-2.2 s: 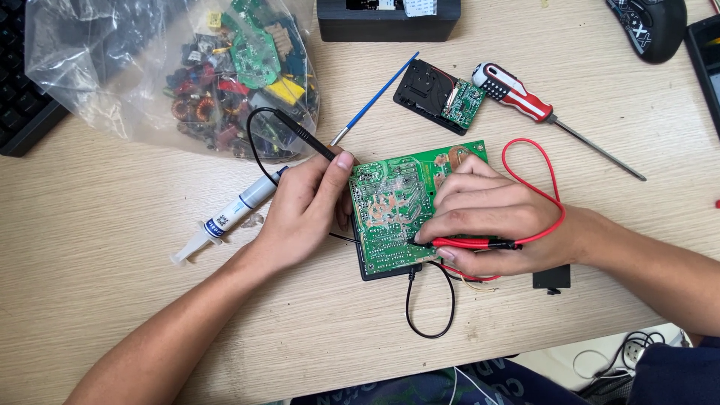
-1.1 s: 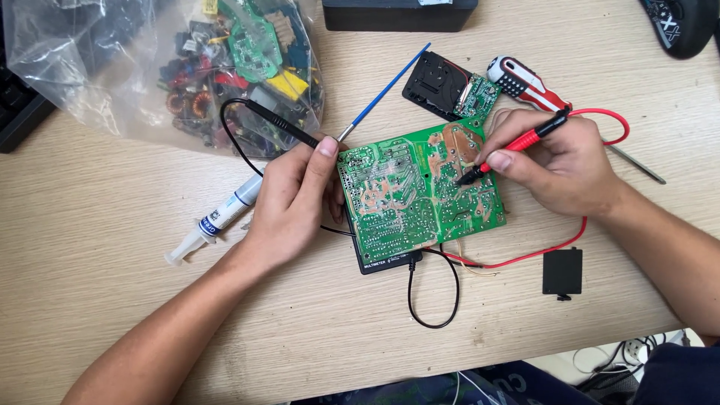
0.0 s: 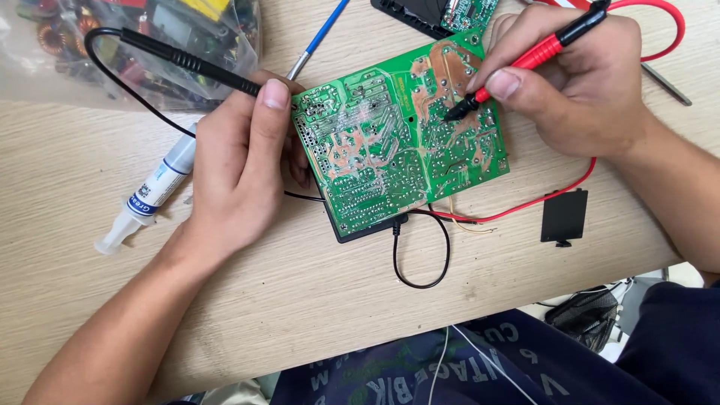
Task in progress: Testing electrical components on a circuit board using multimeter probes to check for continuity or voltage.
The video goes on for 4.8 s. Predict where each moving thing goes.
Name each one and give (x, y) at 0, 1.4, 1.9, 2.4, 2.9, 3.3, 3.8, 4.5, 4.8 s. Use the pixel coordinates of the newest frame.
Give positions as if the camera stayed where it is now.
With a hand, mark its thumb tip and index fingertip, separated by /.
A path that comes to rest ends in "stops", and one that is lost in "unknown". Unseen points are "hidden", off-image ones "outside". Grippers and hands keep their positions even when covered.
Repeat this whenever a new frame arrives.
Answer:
red multimeter probe: (529, 62) (540, 51) (530, 69) (533, 58) (541, 47) (543, 33) (557, 17) (548, 23) (541, 24)
black multimeter probe: (202, 68) (207, 67) (210, 66) (211, 66) (212, 56) (221, 66) stops
left hand: (278, 86)/(301, 148) (279, 86)/(304, 136) (279, 86)/(298, 141) (278, 87)/(301, 137) (279, 77)/(302, 136) (272, 86)/(308, 107) (274, 90)/(312, 119) (274, 88)/(305, 133) (276, 86)/(306, 136)
right hand: (495, 76)/(476, 77) (503, 61)/(488, 69) (490, 80)/(475, 83) (497, 70)/(477, 72) (507, 60)/(489, 67) (508, 41)/(493, 58) (516, 28)/(502, 52) (510, 29)/(494, 48) (504, 32)/(489, 50)

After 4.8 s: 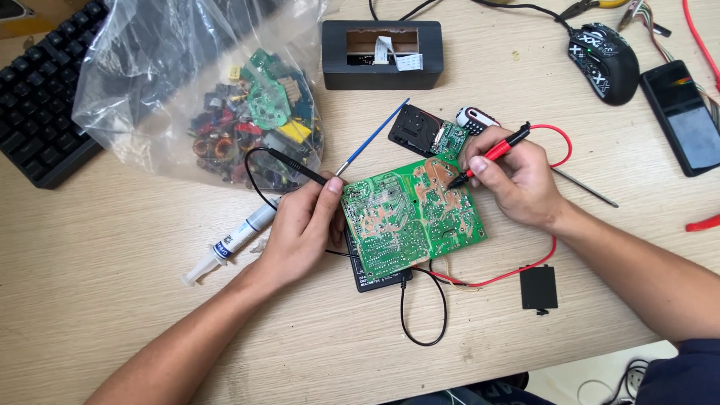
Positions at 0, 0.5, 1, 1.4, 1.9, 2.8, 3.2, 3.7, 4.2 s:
red multimeter probe: (492, 155) (489, 169) (474, 188) (466, 193) (461, 197) (454, 204) (449, 212) (464, 196) (479, 173)
left hand: (331, 181)/(344, 214) (329, 185)/(348, 207) (330, 182)/(348, 206) (328, 181)/(344, 209) (327, 183)/(344, 208) (329, 185)/(347, 206) (333, 188)/(352, 199) (328, 183)/(345, 208) (329, 183)/(345, 212)
right hand: (470, 159)/(464, 168) (460, 171)/(456, 176) (450, 194)/(446, 194) (444, 199)/(440, 199) (439, 206)/(436, 202) (435, 215)/(429, 210) (431, 225)/(422, 216) (443, 201)/(438, 203) (457, 177)/(454, 184)

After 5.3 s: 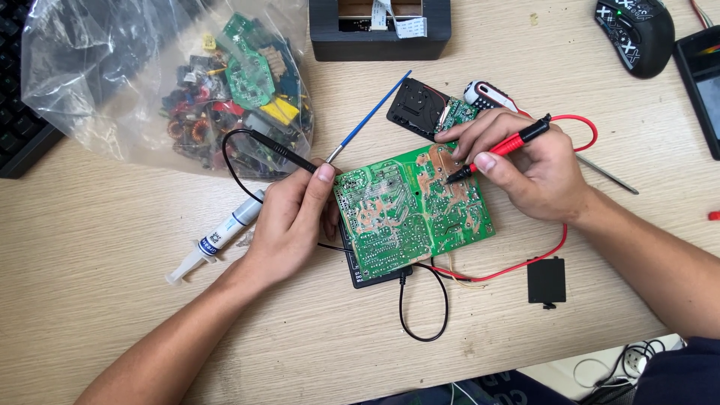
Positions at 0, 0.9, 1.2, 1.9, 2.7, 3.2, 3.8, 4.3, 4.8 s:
red multimeter probe: (501, 149) (512, 134) (514, 132) (497, 139) (498, 148) (511, 149) (516, 147) stops
left hand: (320, 169)/(341, 196) (328, 172)/(333, 218) stops
right hand: (474, 156)/(472, 166) (486, 140)/(479, 142) (487, 137)/(479, 138) (472, 149)/(465, 139) (474, 153)/(466, 148) (485, 152)/(477, 154) (489, 153)/(482, 160) (488, 155)/(481, 166) (490, 158)/(484, 169)

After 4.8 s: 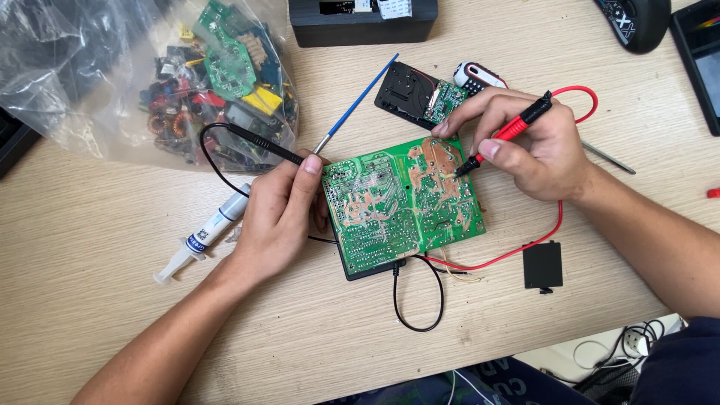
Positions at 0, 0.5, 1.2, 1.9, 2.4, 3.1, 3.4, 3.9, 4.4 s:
red multimeter probe: (506, 134) (496, 146) (489, 155) (479, 184) (476, 188) (462, 211) (455, 221) (454, 223) (448, 232)
right hand: (481, 141)/(476, 153) (471, 158)/(466, 167) (462, 167)/(456, 167) (452, 198)/(447, 192) (448, 209)/(442, 198) (433, 236)/(429, 220) (428, 245)/(418, 227) (428, 247)/(417, 228) (424, 254)/(410, 235)

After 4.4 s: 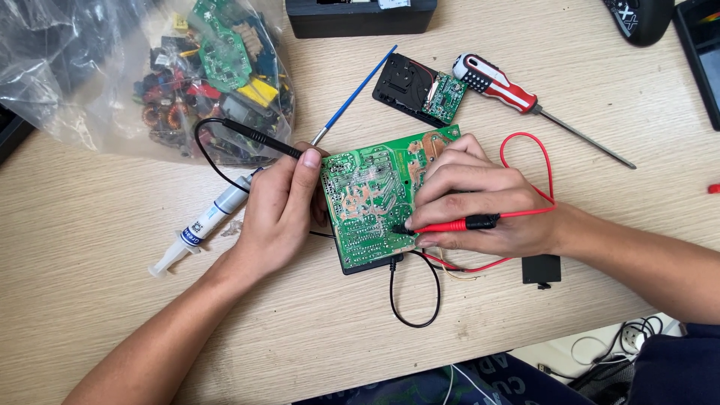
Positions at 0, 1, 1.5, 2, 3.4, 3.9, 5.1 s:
red multimeter probe: (446, 226) (438, 237) (427, 239) (430, 234) (434, 231) stops
right hand: (422, 248)/(407, 229) (423, 255)/(402, 238) (414, 257)/(390, 238) (422, 250)/(394, 235) (422, 246)/(403, 232) stops

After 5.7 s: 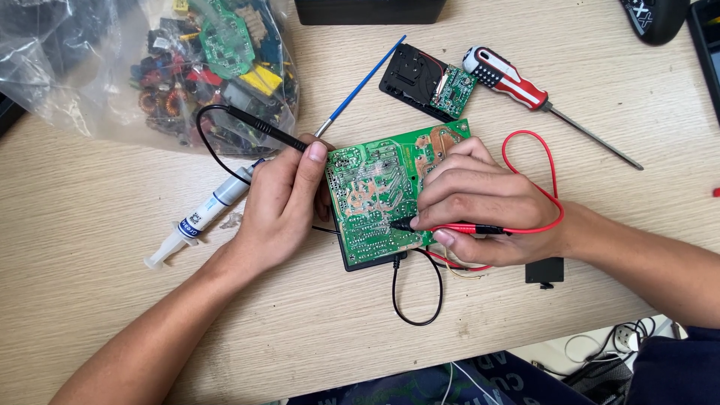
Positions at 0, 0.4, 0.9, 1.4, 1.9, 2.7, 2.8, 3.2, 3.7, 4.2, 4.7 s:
red multimeter probe: (448, 227) (443, 231) (444, 229) (449, 228) (454, 225) (463, 216) (466, 214) (469, 208) (472, 196) stops
black multimeter probe: (273, 132) (274, 133) (273, 132) (273, 132) (274, 132) (274, 128) (274, 127) (273, 130) (256, 129) (268, 134) (267, 138)
left hand: (321, 148)/(322, 194) (320, 148)/(321, 196) (321, 148)/(322, 196) (320, 148)/(321, 194) (320, 148)/(321, 192) (320, 145)/(324, 197) (320, 144)/(324, 197) (318, 148)/(325, 196) (301, 141)/(342, 153) (312, 146)/(349, 151) (313, 145)/(347, 155)
right hand: (433, 238)/(416, 230) (429, 245)/(410, 235) (429, 242)/(414, 233) (434, 235)/(421, 231) (439, 231)/(425, 229) (445, 221)/(433, 223) (447, 219)/(435, 221) (450, 211)/(440, 215) (453, 199)/(445, 203) stops

